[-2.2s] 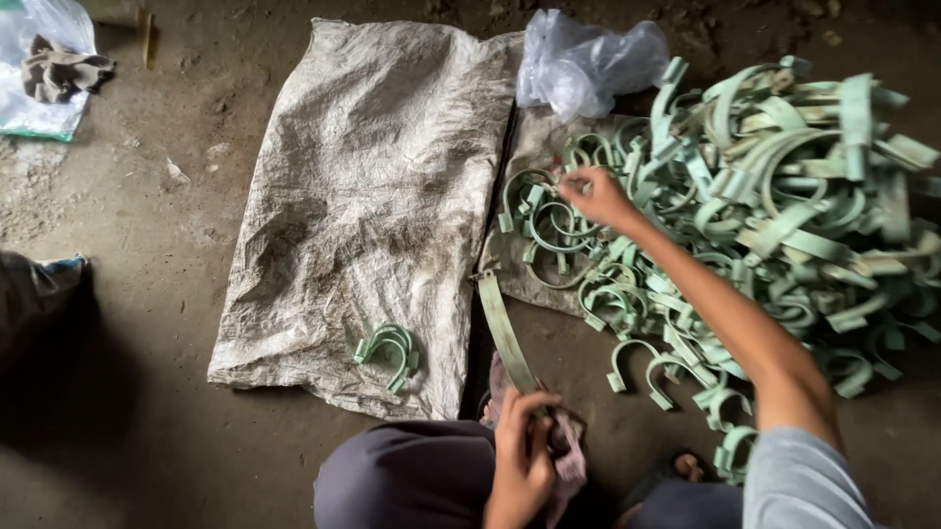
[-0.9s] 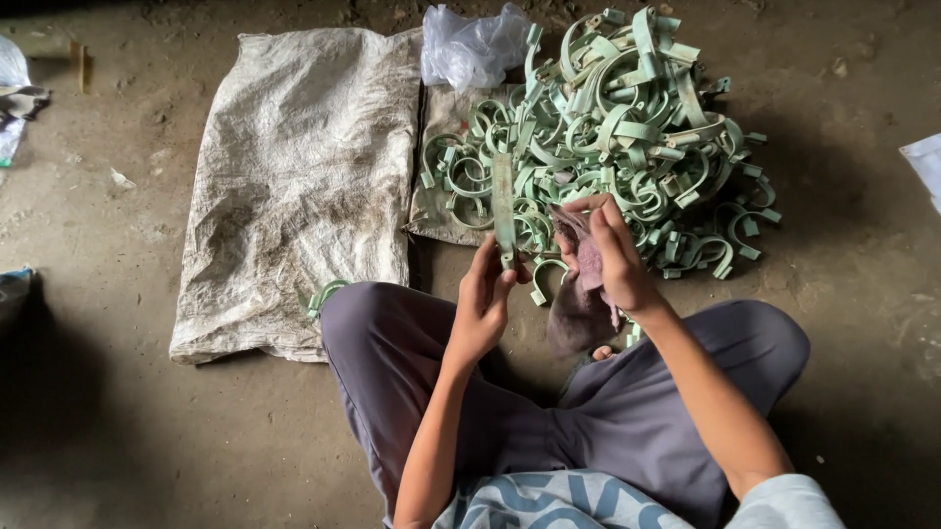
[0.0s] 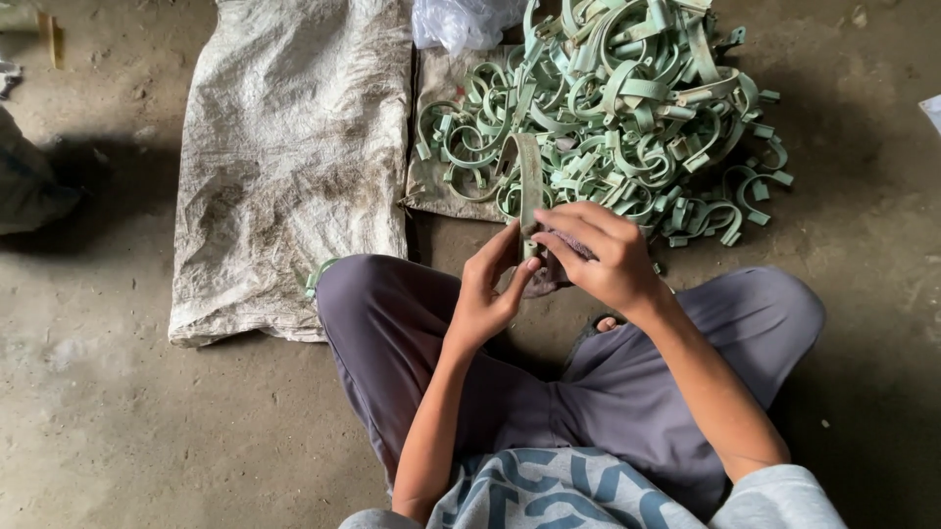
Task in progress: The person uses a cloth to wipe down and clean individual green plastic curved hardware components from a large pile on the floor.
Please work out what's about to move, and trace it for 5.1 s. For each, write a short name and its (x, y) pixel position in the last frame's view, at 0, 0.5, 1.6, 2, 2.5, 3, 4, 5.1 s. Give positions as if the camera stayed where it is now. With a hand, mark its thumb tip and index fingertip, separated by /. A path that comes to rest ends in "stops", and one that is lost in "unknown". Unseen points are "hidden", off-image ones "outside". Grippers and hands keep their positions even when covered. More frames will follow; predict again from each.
large green curved plastic clamp: (531, 206) (511, 200) (532, 212) (535, 215) (538, 221) (548, 221) (551, 225) (528, 246)
mauve cleaning cloth: (559, 264) (605, 267) (603, 235) (608, 235) (604, 238) (612, 225) (575, 257) (574, 279)
left hand: (534, 260)/(523, 216) (520, 258)/(508, 211) (536, 268)/(524, 222) (535, 269)/(527, 226) (536, 271)/(532, 229) (543, 276)/(543, 232) (538, 276)/(544, 240) (531, 257)/(538, 257)
right hand: (537, 229)/(534, 217) (603, 209)/(588, 215) (554, 238)/(539, 228) (545, 244)/(533, 238) (551, 230)/(542, 220) (567, 210)/(558, 203) (567, 210)/(553, 203) (535, 247)/(526, 243)

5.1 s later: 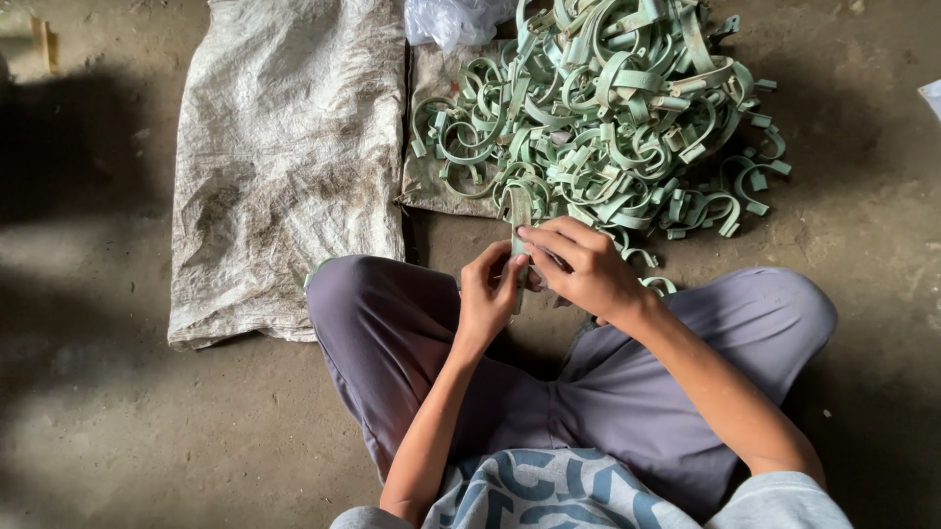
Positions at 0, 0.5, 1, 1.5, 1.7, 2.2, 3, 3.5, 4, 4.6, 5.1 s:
large green curved plastic clamp: (520, 240) (519, 222) (519, 223) (521, 222) (530, 234) (538, 236) (525, 226) (519, 227) (470, 218) (508, 222) (516, 222)
mauve cleaning cloth: (566, 272) (570, 258) (592, 247) (540, 271) (555, 258) (566, 259) (567, 246) (559, 263) (542, 255) (566, 249) (548, 294)
left hand: (523, 251)/(531, 251) (509, 250)/(522, 255) (508, 251)/(522, 257) (508, 247)/(525, 255) (513, 251)/(526, 257) (524, 257)/(538, 260) (517, 248)/(528, 247) (543, 261)/(514, 243) (480, 243)/(467, 252) (522, 290)/(497, 263) (547, 267)/(509, 264)
right hand: (527, 241)/(517, 236) (526, 248)/(513, 245) (525, 240)/(516, 235) (527, 243)/(513, 237) (548, 219)/(536, 212) (562, 207)/(554, 202) (556, 228)/(563, 205) (569, 220)/(582, 210) (562, 254)/(572, 230) (599, 230)/(627, 229) (565, 262)/(561, 248)

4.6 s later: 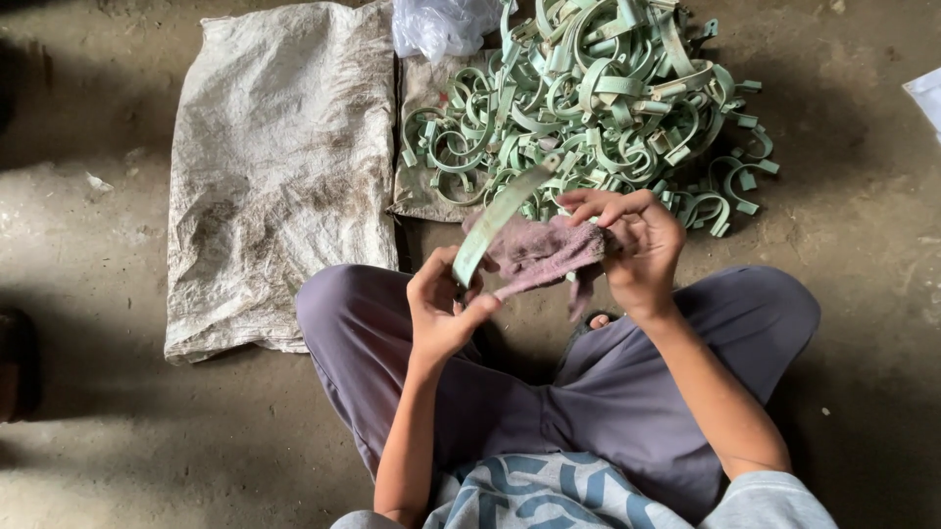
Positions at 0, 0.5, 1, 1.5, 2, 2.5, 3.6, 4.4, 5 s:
large green curved plastic clamp: (487, 228) (494, 228) (477, 229) (526, 242) (523, 242) (510, 241) (501, 240) (530, 248) (514, 239)
mauve cleaning cloth: (544, 253) (529, 298) (525, 256) (566, 270) (549, 257) (550, 265) (521, 287) (557, 267) (543, 287)
left hand: (502, 295)/(478, 269) (527, 271)/(488, 269) (482, 254)/(483, 232) (518, 277)/(529, 270) (519, 273)/(527, 268) (501, 268)/(512, 262) (501, 268)/(510, 245) (520, 281)/(531, 272) (517, 265)/(527, 256)
right hand: (577, 233)/(602, 231) (545, 266)/(539, 252) (543, 236)/(542, 236) (533, 230)/(550, 230) (535, 224)/(528, 220) (517, 250)/(508, 252) (505, 253)/(506, 248) (543, 215)/(541, 214) (526, 239)/(526, 241)

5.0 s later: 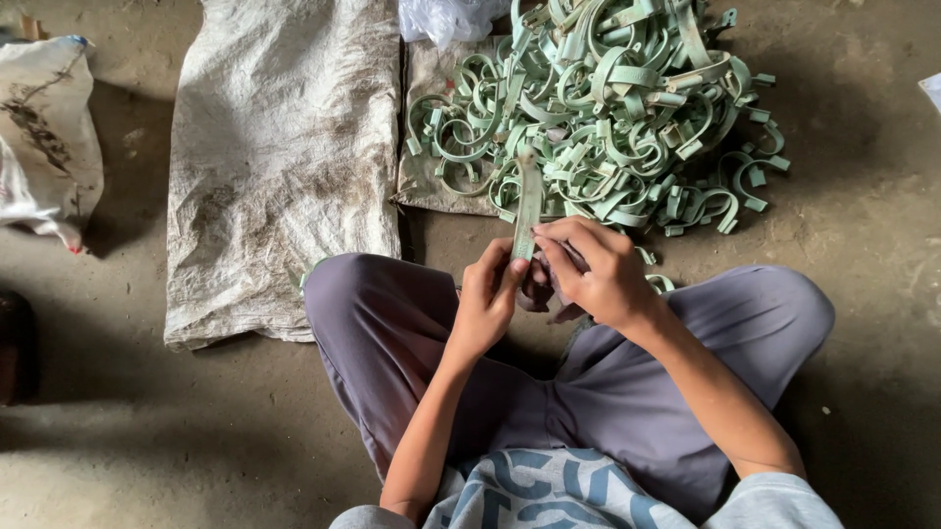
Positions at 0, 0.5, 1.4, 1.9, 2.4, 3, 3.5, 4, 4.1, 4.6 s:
large green curved plastic clamp: (525, 232) (537, 241) (534, 241) (529, 243) (546, 246) (525, 237) (534, 247) (542, 248) (534, 248) (531, 238)
mauve cleaning cloth: (556, 282) (564, 257) (561, 264) (555, 259) (578, 276) (564, 274) (564, 277) (576, 270) stops
left hand: (527, 259)/(538, 250) (522, 263)/(535, 267) (519, 262)/(529, 257) (514, 265)/(524, 261) (527, 273)/(540, 273) (524, 257)/(543, 254) (526, 265)/(532, 273) (527, 268)/(535, 274) (522, 266)/(529, 272) (515, 263)/(523, 268)
right hand: (539, 233)/(539, 235) (555, 214)/(555, 220) (553, 221)/(554, 229) (544, 222)/(545, 228) (578, 209)/(573, 206) (556, 220)/(563, 216) (546, 216)/(555, 225) (566, 204)/(571, 211) (559, 223)/(563, 230) (532, 241)/(542, 255)

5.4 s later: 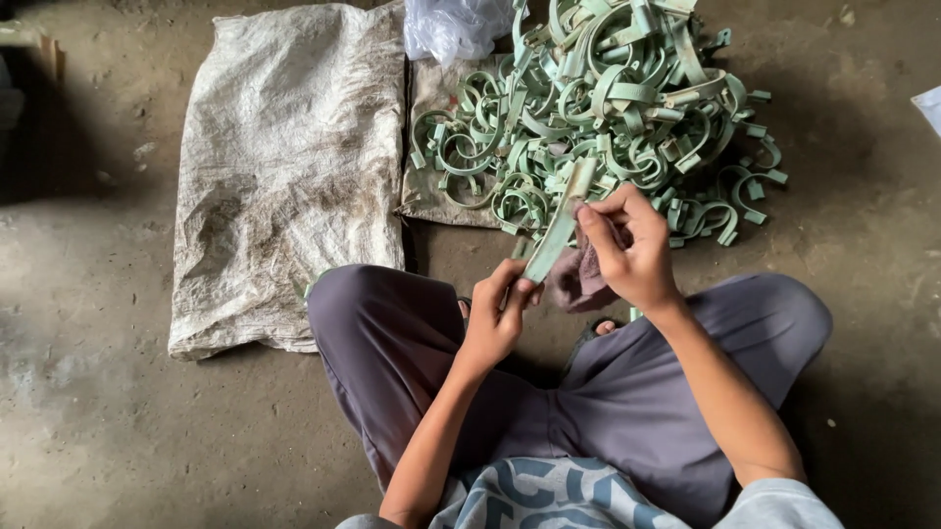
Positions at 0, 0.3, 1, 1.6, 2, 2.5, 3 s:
large green curved plastic clamp: (545, 256) (520, 250) (531, 276) (541, 283) (540, 282) (545, 288) (540, 280)
mauve cleaning cloth: (584, 276) (581, 273) (601, 253) (598, 272) (600, 276) (593, 269) (592, 267)
left hand: (529, 275)/(542, 284) (514, 271)/(531, 276) (538, 281)/(534, 281) (543, 291)/(536, 290) (543, 288)/(536, 286) (547, 290)/(542, 291) (539, 283)/(537, 284)
right hand: (590, 211)/(591, 215) (608, 208)/(607, 209) (595, 220)/(598, 203) (573, 205)/(572, 204) stops

